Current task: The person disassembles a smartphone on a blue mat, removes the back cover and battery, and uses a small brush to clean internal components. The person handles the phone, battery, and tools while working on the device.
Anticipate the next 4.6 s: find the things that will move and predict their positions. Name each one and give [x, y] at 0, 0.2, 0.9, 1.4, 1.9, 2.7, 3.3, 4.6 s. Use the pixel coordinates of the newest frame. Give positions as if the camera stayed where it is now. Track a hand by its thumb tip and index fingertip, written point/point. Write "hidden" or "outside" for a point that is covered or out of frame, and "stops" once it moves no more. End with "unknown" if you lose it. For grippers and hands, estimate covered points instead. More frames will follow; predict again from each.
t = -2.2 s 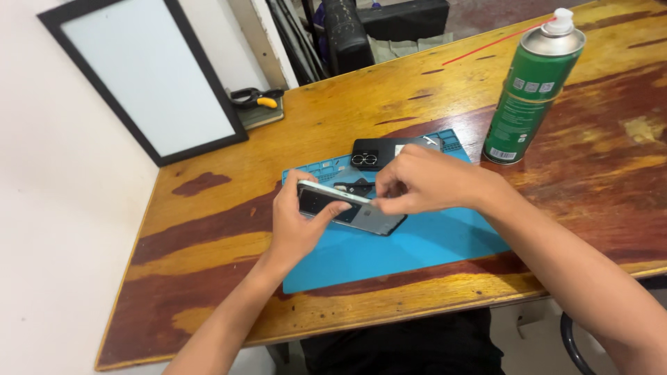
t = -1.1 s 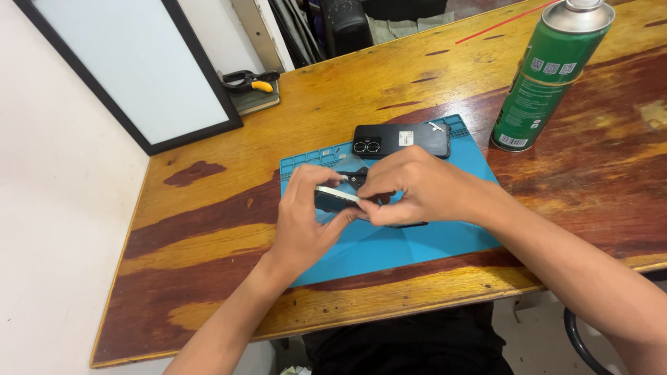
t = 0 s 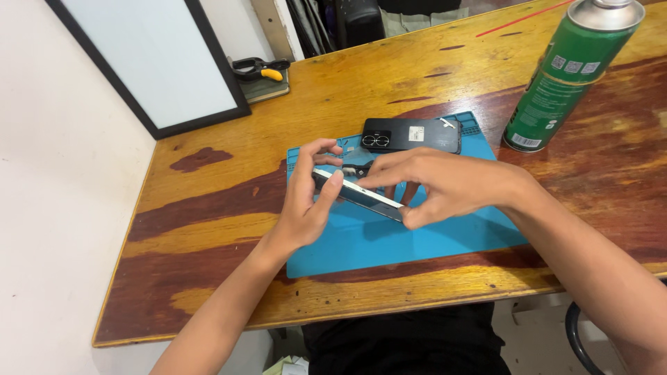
smartphone body with exposed internals: [359, 202] [360, 201] [368, 204] [364, 208] [364, 206] [357, 223] [359, 223] [345, 215]
gray-green phone midframe: [363, 192] [364, 190] [368, 193] [362, 184] [373, 172] [359, 193] [357, 195] [329, 168]
white phone battery with yellow edges: hidden hidden hidden hidden hidden [359, 225] [362, 227] [344, 213]
left hand: [341, 176]/[334, 142] [342, 178]/[337, 143] [336, 181]/[336, 147] [339, 194]/[332, 143] [338, 188]/[334, 141] [334, 198]/[338, 190] [333, 219]/[335, 208] [302, 182]/[299, 176]
right hand: [409, 218]/[351, 184] [409, 216]/[351, 182] [430, 220]/[351, 188] [404, 207]/[371, 182] [389, 184]/[368, 167] [366, 222]/[352, 205] [363, 223]/[347, 206] [344, 270]/[338, 239]

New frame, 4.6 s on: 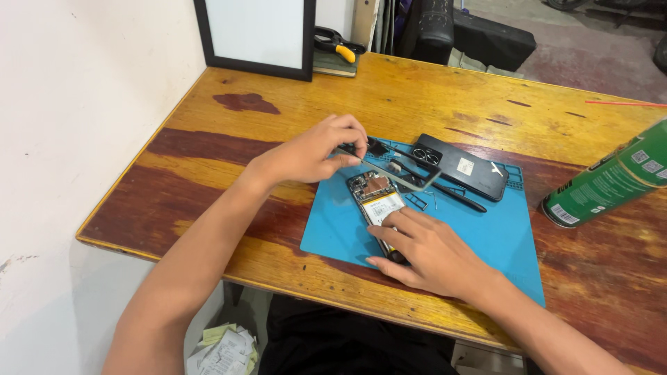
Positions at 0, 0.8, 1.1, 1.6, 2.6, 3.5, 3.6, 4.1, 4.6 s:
smartphone body with exposed internals: [382, 214] [383, 213] [386, 212] [385, 210] [391, 220] [391, 220] [391, 220] [390, 223] [388, 232]
gray-green phone midframe: [389, 164] [377, 153] [383, 154] [409, 171] [411, 146] [435, 158] [444, 149] [469, 157] [464, 170]
white phone battery with yellow edges: [382, 211] [383, 211] [387, 211] [388, 214] [393, 224] [393, 224] [393, 224] [392, 228] [391, 234]
left hand: [357, 166]/[357, 159] [341, 150]/[343, 145] [345, 152]/[347, 147] [372, 172]/[373, 166] [373, 160]/[371, 153] [385, 178]/[392, 168] [386, 180]/[404, 148] [378, 236]/[376, 130] [369, 257]/[389, 152]
right hand: [371, 264]/[374, 233] [379, 260]/[375, 235] [380, 260]/[377, 232] [380, 250]/[375, 201] [391, 233]/[394, 206] [430, 203]/[442, 186] [438, 195]/[450, 179] [471, 190]/[498, 189] [468, 201]/[494, 203]

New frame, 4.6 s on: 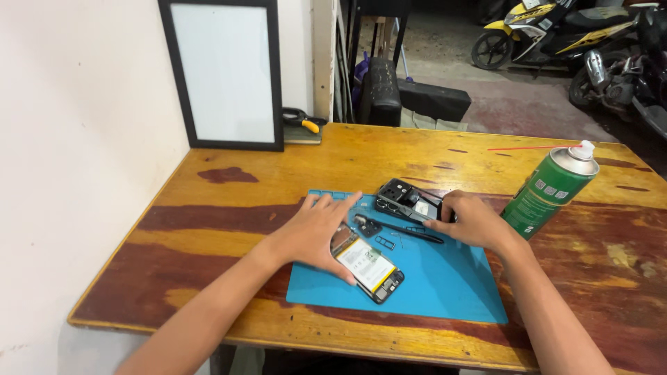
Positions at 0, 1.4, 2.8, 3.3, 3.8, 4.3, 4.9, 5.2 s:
smartphone body with exposed internals: [364, 262] [380, 279] stops
white phone battery with yellow edges: [367, 265] [389, 280] [383, 250] [358, 218] [380, 220] [383, 239] [377, 239] [377, 238]
small black cleaning brush: [401, 229] [393, 231] [405, 206] [416, 214] [406, 233] [416, 218] [392, 265] [399, 267]
left hand: [349, 287]/[355, 193] [346, 220]/[338, 218] [373, 223]/[367, 234] [348, 198]/[355, 210] [377, 225]/[376, 222] [375, 227]/[373, 231] [372, 212]/[371, 229] [371, 209]/[374, 228]
right hand: [429, 227]/[451, 225] [384, 257]/[385, 229] [411, 205]/[412, 199] [390, 222]/[395, 203] [380, 242]/[375, 212] [394, 224]/[392, 220] [391, 241]/[386, 231] [392, 240]/[387, 229]

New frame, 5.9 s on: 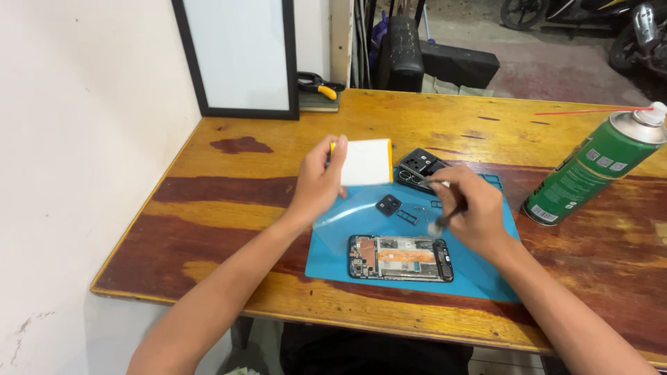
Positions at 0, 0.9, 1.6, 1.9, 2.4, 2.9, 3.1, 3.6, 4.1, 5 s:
white phone battery with yellow edges: [363, 162] [359, 181] [372, 205] [376, 213] [386, 207] [389, 209] [391, 209] [389, 207] [387, 208] [389, 196]
small black cleaning brush: [457, 209] [448, 199] [443, 187] [431, 198] [439, 184] [427, 195] [426, 192] [424, 192] [418, 196] [431, 179]
left hand: [343, 143]/[349, 160] [363, 162]/[356, 171] [377, 205]/[371, 200] [382, 211]/[385, 204] [385, 200]/[387, 199] [395, 199]/[394, 198] [396, 203]/[396, 201] [394, 197]/[394, 194] [397, 202]/[387, 198] [391, 188]/[397, 184]
right hand: [434, 188]/[437, 181] [443, 214]/[442, 215] [444, 178]/[450, 194] [427, 203]/[433, 201] [423, 191]/[420, 193] [403, 204]/[406, 214] [402, 203]/[411, 218] [406, 201]/[401, 205] [404, 205]/[398, 209] [416, 191]/[404, 195]

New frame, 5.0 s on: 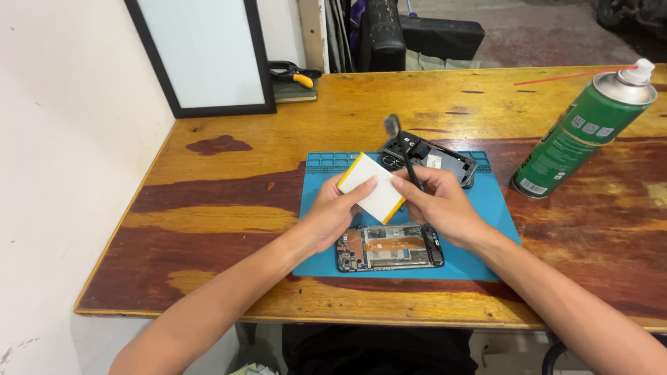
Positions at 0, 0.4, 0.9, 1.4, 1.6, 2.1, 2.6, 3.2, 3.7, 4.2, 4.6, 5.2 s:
white phone battery with yellow edges: [372, 189] [358, 196] [360, 197] [359, 200] [361, 201] [345, 176] [353, 183] [356, 193] [365, 199] [361, 194] stops
small black cleaning brush: [410, 169] [425, 173] [409, 183] [423, 179] [424, 198] [430, 175] [424, 189] stops
left hand: [372, 180]/[380, 175] [362, 177]/[366, 187] [355, 168]/[366, 186] [358, 170]/[364, 191] [359, 171]/[367, 187] [332, 153]/[345, 164] [347, 164]/[351, 164] [357, 175]/[357, 177] [371, 193]/[373, 190] [365, 185]/[367, 178] [367, 190]/[369, 186] [369, 187]/[370, 184]
right hand: [399, 181]/[387, 186] [417, 169]/[428, 181] [398, 186]/[418, 189] [411, 182]/[437, 189] [410, 201]/[440, 205] [423, 177]/[433, 169] [411, 198]/[411, 192] [409, 192]/[414, 189] [396, 197]/[397, 184] [408, 177]/[396, 173] [392, 200]/[387, 192] [389, 199]/[383, 193]

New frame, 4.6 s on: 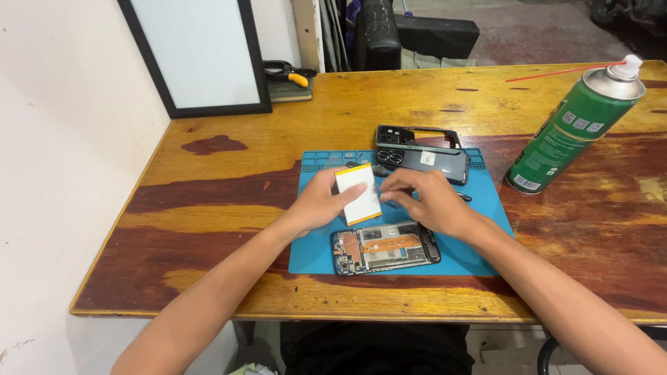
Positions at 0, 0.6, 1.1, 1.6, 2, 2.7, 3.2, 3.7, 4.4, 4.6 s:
left hand: [363, 187]/[365, 183] [365, 184]/[366, 182] [363, 185]/[364, 181] [363, 186]/[364, 181] [363, 185]/[363, 181] [363, 186]/[363, 180] [364, 185]/[364, 182] [364, 187]/[364, 184] [341, 163]/[360, 181] [345, 167]/[364, 182]
right hand: [388, 197]/[383, 190] [385, 196]/[380, 190] [387, 196]/[381, 193] [384, 200]/[380, 193] [386, 200]/[379, 194] [385, 202]/[378, 198] [386, 199]/[381, 194] [385, 198]/[380, 192] [377, 201]/[371, 193] [370, 202]/[364, 194]

